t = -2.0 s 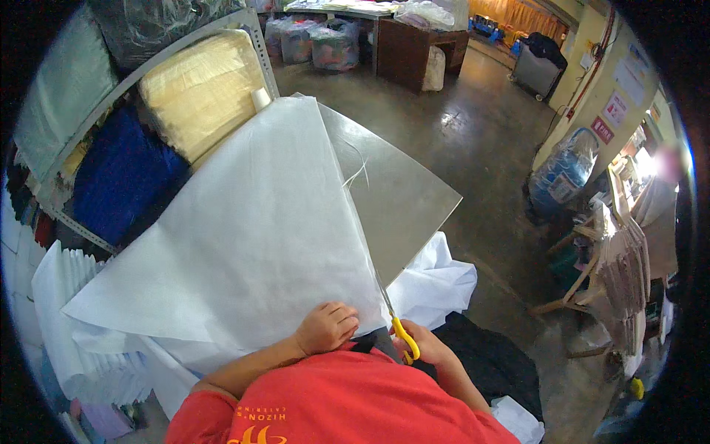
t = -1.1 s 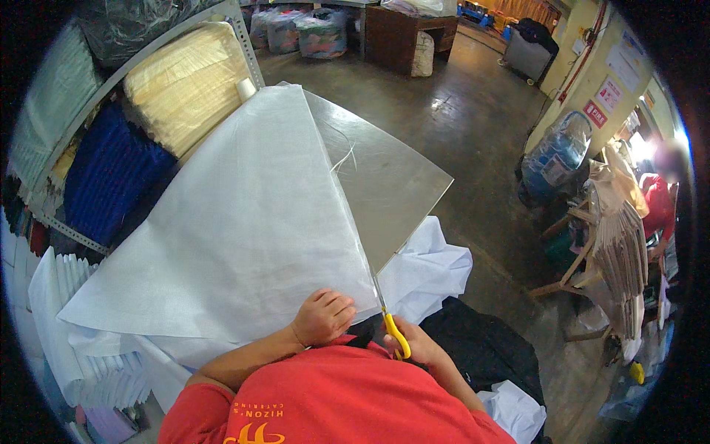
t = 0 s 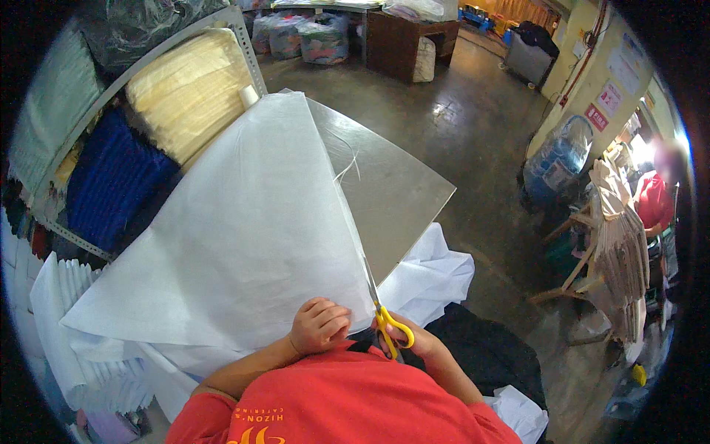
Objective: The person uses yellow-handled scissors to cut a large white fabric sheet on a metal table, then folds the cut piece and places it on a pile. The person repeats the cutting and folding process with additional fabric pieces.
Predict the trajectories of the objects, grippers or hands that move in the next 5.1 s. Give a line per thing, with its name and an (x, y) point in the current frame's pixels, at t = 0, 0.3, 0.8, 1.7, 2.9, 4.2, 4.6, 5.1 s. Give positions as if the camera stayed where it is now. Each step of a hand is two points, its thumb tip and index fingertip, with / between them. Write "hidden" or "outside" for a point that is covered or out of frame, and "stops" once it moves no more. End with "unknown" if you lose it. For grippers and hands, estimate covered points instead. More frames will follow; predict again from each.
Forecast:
yellow-handled scissors: (382, 313) (377, 297) (375, 294) (376, 289) (372, 277) (420, 285) (414, 286) (393, 274)
left hand: (347, 322)/(344, 322) (349, 323)/(348, 321) (351, 324)/(351, 321) (353, 325)/(352, 321) (351, 326)/(352, 322) (329, 311)/(328, 282) (272, 293)/(255, 264) (337, 326)/(338, 307)
right hand: (383, 323)/(371, 325) (367, 309)/(371, 310) (363, 303)/(371, 309) (364, 300)/(374, 306) (357, 290)/(370, 290) (406, 293)/(410, 293) (402, 295)/(405, 294) (380, 287)/(383, 283)

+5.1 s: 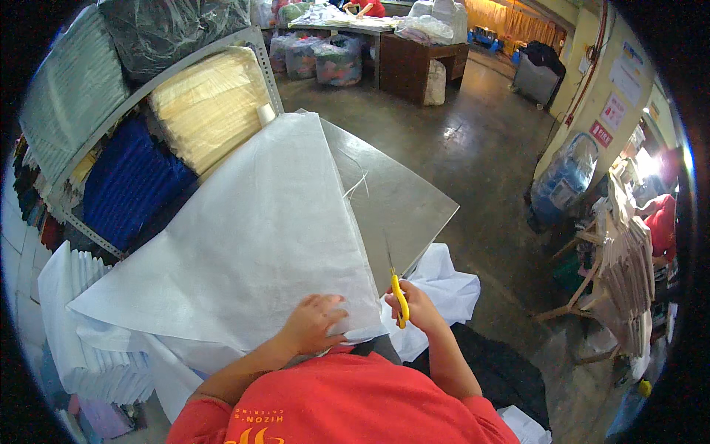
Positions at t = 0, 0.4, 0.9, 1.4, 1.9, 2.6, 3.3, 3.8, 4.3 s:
yellow-handled scissors: (396, 285) (387, 281) (378, 277) (376, 277) (371, 268) (371, 271) (368, 265) (366, 258) (363, 251)
right hand: (383, 297)/(387, 294) (374, 288)/(379, 293) (367, 277)/(373, 290) (365, 275)/(371, 291) (358, 268)/(367, 284) (356, 274)/(365, 286) (352, 270)/(363, 278) (351, 257)/(360, 271) (349, 252)/(355, 265)

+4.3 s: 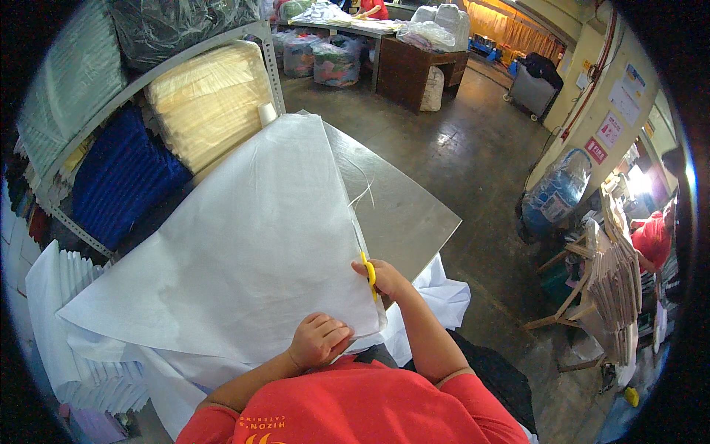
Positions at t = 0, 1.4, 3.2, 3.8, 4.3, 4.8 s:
yellow-handled scissors: (366, 262) (362, 253) (428, 297) (422, 311) (428, 316) (420, 318)
left hand: (348, 337)/(348, 333) (346, 337)/(346, 333) (338, 360)/(339, 324) (337, 346)/(339, 316) (338, 344)/(345, 338) (339, 346)/(347, 340)
right hand: (353, 263)/(357, 275) (349, 253)/(356, 268) (419, 309)/(422, 293) (411, 322)/(415, 309) (417, 327)/(420, 315) (410, 330)/(413, 317)

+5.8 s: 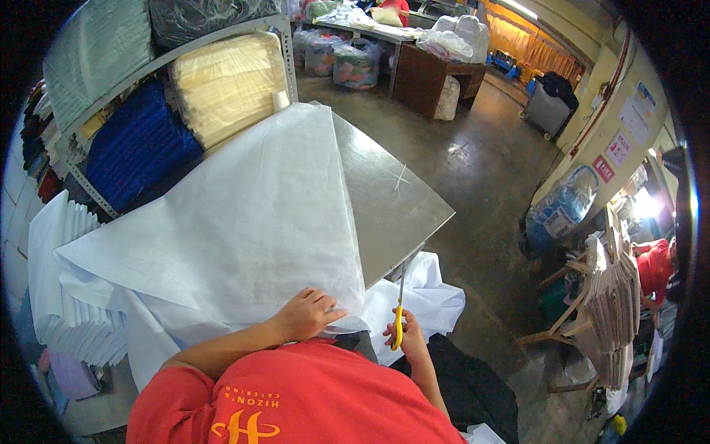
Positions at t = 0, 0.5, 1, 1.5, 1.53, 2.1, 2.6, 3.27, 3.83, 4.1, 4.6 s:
yellow-handled scissors: (399, 313) (397, 311) (403, 306) (430, 329) (430, 330) (426, 339) (419, 337) (411, 326) (382, 331) (374, 341) (374, 332)
large white fabric sheet: (252, 222) (250, 222) (243, 219) (246, 232) (245, 232) (241, 224) (237, 228) (240, 231) stops
left hand: (329, 321)/(342, 314) (338, 318)/(352, 310) (337, 314)/(343, 309) (344, 312)/(347, 307) (344, 312)/(347, 307) (215, 256)/(217, 252) (154, 294)/(147, 295) (340, 311)/(344, 297) (350, 307)/(351, 301) (352, 308)/(353, 302) (357, 305)/(358, 302)
right hand: (387, 325)/(393, 311) (385, 323)/(391, 309) (393, 320)/(397, 305) (420, 346)/(423, 331) (421, 346)/(424, 331) (417, 356)/(419, 339) (411, 355)/(413, 339) (405, 344)/(409, 322) (371, 348)/(373, 337) (363, 352)/(364, 346) (362, 341)/(364, 341)

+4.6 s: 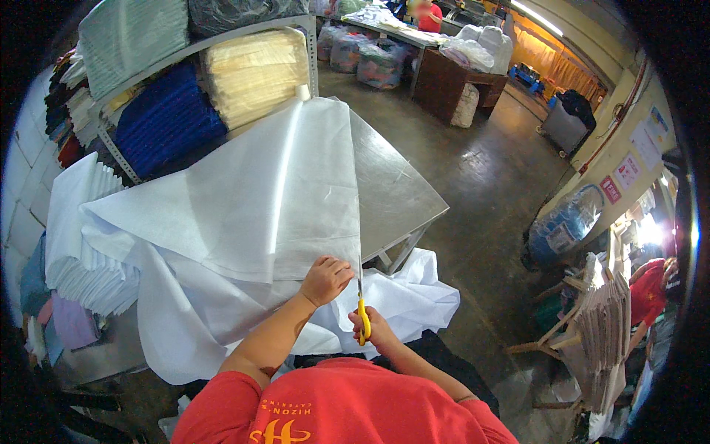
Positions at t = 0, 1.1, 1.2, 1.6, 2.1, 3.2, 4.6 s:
yellow-handled scissors: (362, 306) (360, 311) (361, 311) (361, 303) (362, 294) (363, 284) (363, 279)
right hand: (350, 312)/(353, 315) (343, 318)/(352, 319) (344, 318)/(352, 319) (347, 308)/(351, 312) (348, 298)/(352, 301) (349, 284)/(353, 288) (347, 282)/(354, 287)

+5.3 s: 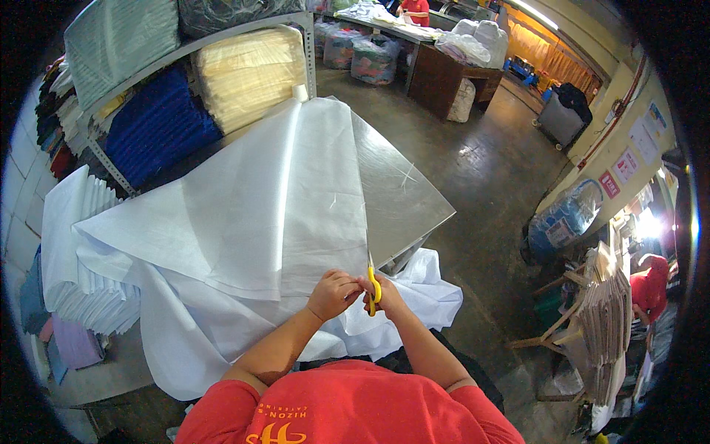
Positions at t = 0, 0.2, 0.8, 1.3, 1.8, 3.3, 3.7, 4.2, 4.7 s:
yellow-handled scissors: (372, 276) (371, 276) (370, 276) (370, 269) (370, 259) (371, 246) (369, 240) (370, 241) (368, 231)
right hand: (358, 277)/(362, 286) (357, 276)/(361, 286) (354, 278)/(361, 289) (356, 267)/(360, 275) (354, 258)/(361, 264) (356, 244)/(360, 253) (354, 239)/(358, 249) (354, 240)/(362, 248) (355, 227)/(355, 237)

